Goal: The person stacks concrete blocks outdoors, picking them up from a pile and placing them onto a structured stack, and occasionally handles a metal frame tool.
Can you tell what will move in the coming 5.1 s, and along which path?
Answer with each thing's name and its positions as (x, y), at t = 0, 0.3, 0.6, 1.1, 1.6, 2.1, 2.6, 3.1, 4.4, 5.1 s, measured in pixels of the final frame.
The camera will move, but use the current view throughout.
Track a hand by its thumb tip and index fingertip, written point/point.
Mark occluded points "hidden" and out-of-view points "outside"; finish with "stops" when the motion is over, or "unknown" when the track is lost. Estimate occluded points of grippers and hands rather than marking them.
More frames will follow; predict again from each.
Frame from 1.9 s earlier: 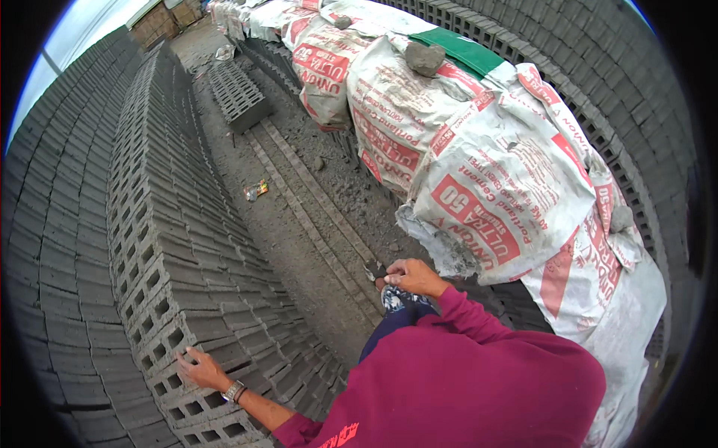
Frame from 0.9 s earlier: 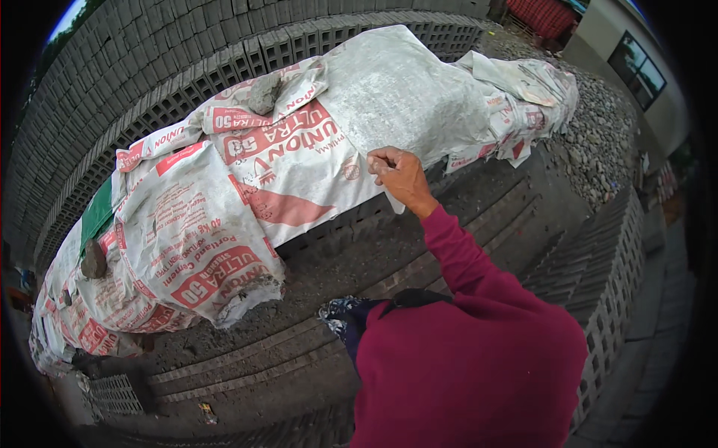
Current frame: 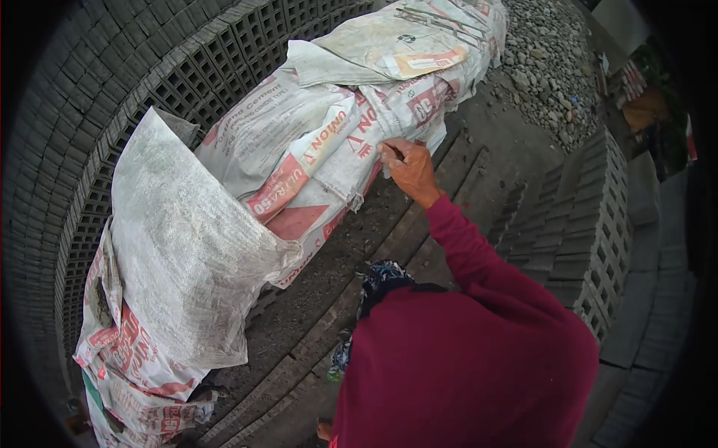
white metal frame tool: (438, 25) (438, 25) (438, 25) (442, 14) (386, 29) (216, 124) (76, 342) outside outside outside
left hand: (307, 403)/(311, 403) (264, 397)/(268, 395) (287, 359)/(291, 358) (378, 356)/(382, 356) (392, 388)/(396, 385) outside outside outside outside outside
right hand: (382, 152)/(384, 150) (468, 166)/(467, 167) (486, 109)/(484, 110) (461, 41)/(458, 35) (400, 28)/(406, 31) outside (56, 341)/(79, 346) outside outside outside

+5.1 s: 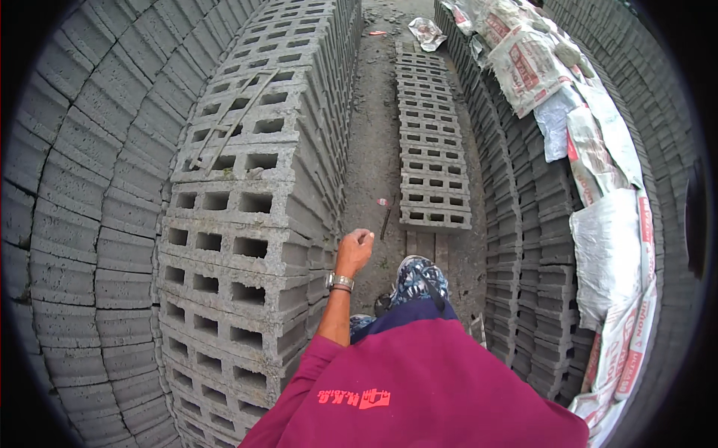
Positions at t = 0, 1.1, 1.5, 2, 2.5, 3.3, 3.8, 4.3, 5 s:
white metal frame tool: (478, 330) (442, 115) (447, 83) (459, 62) (455, 46) outside outside stops
left hand: (373, 234)/(368, 233) (378, 98)/(379, 105) (366, 64)/(367, 69) (356, 83)/(357, 89) (364, 30)/(360, 35) outside outside outside outside
right hand: (485, 359)/(487, 361) (452, 124)/(459, 130) (460, 88)/(467, 91) (472, 65)/(477, 70) (465, 49)/(470, 53) outside outside outside outside

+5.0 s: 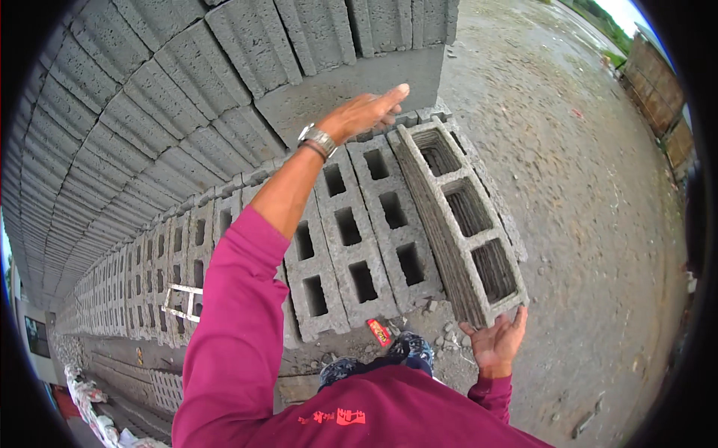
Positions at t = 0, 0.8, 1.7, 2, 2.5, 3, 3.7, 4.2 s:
stack of gray three-hole frame plates: (460, 218) (461, 222) (292, 406) (275, 447) (238, 441) (205, 433) (126, 393) (88, 334)
left hand: (401, 93)/(389, 114) (460, 128)/(433, 120) (222, 419)/(241, 410) outside outside outside (160, 435)/(169, 427) (98, 368)/(113, 368)
right hand: (528, 304)/(495, 289) (524, 285)/(492, 277) (349, 346)/(345, 355) (265, 374)/(285, 391) (206, 378)/(230, 389) (178, 378)/(198, 387) (104, 354)/(121, 360) (76, 296)/(85, 300)

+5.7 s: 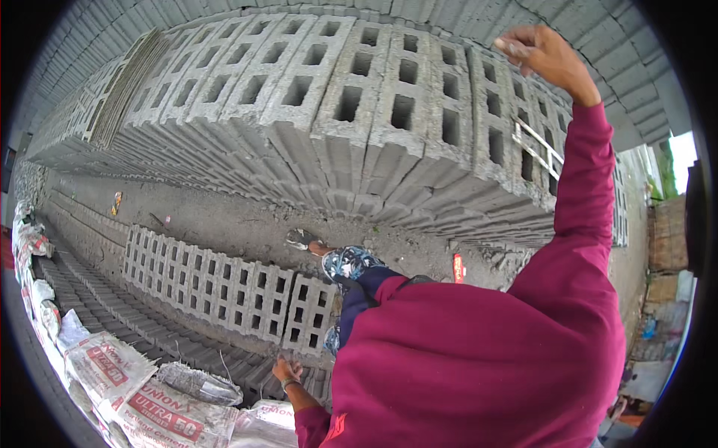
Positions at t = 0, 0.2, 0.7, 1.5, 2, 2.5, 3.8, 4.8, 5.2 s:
white metal frame tool: (538, 151) (538, 151) (545, 163) (389, 196) (311, 224) (319, 225) (263, 310) (299, 222) (323, 240)
left hand: (278, 354)/(283, 357) (310, 376)/(315, 378) (347, 341)/(349, 342) (352, 342)/(355, 344) (331, 286)/(325, 296) (335, 284)/(336, 294) (333, 278)/(330, 284) (340, 284)/(339, 291) (339, 288)/(341, 299)
right hand: (497, 44)/(506, 46) (582, 163)/(585, 160) (575, 203)/(576, 184) (362, 237)/(368, 246) (320, 254)/(326, 258) (327, 248)/(333, 255) (282, 332)/(290, 329) (310, 255)/(317, 259) (323, 255)/(329, 262)

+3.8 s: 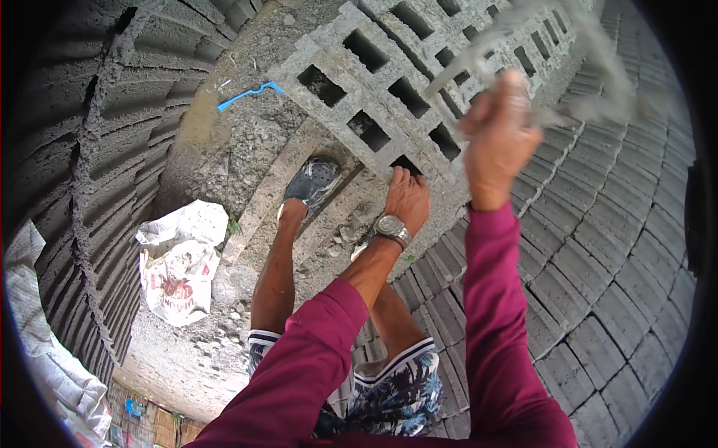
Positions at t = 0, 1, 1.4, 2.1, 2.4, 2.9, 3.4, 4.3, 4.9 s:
white metal frame tool: (538, 67) (541, 224) (468, 205) (446, 187) (435, 161) (444, 174) (439, 166) (474, 192) (463, 139)
gray hollow concrete block: (365, 130) (358, 134) (364, 140) (368, 148) (377, 152) (372, 151) (373, 152) (381, 133) (381, 133)
gray hollow concrete block: (404, 95) (404, 95) (404, 95) (404, 95) (404, 95) (404, 95) (404, 95) (409, 102) (421, 123)
left hand: (429, 197)/(418, 180) (415, 208)/(401, 194) (405, 197)/(385, 189) (400, 203)/(384, 200) (407, 205)/(390, 203) (400, 204)/(381, 201) (397, 206)/(380, 202) (450, 162)/(429, 153) (443, 175)/(429, 170)
right hand: (522, 77)/(490, 91) (515, 218)/(498, 220) (474, 210)/(455, 207) (454, 196)/(436, 197) (442, 187)/(421, 191) (452, 188)/(433, 189) (446, 183)/(425, 185) (483, 193)/(469, 189) (472, 164)/(451, 166)

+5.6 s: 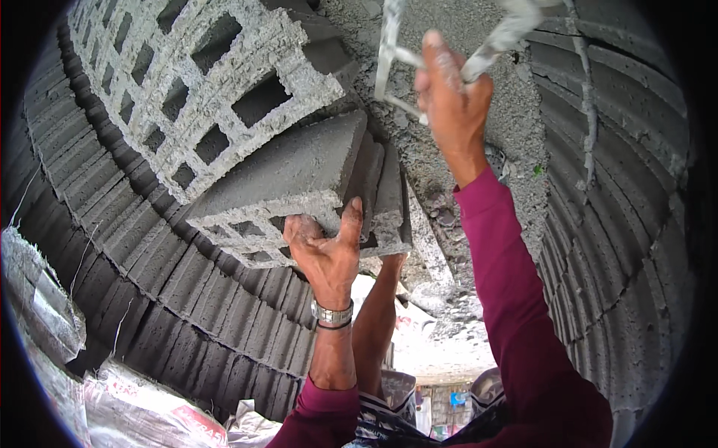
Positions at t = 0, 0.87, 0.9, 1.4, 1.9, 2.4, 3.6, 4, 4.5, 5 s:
white metal frame tool: (449, 45) hidden hidden hidden outside outside outside outside outside outside
gray hollow concrete block: (278, 207) (252, 203) stops
gray hollow concrete block: (233, 128) (233, 128) (233, 128) (244, 135) (255, 157) (251, 156) (233, 143) (194, 129) stops
gray hollow concrete block: (191, 83) (191, 83) (191, 83) (191, 83) (191, 83) (191, 83) (191, 83) (202, 93) (207, 110) (212, 109)
left hand: (355, 207)/(335, 226) (355, 143)/(310, 134) (348, 128)/(299, 122) (357, 56)/(330, 84) (325, 137)/(297, 176) (326, 133)/(301, 161) (351, 108)/(313, 125) (298, 10)/(273, 49) (273, 69)/(237, 118) (278, 72)/(244, 109)
right hand: (430, 39)/(418, 79) (578, 76)/(555, 131) (590, 71)/(561, 137) outside outside outside outside outside unknown

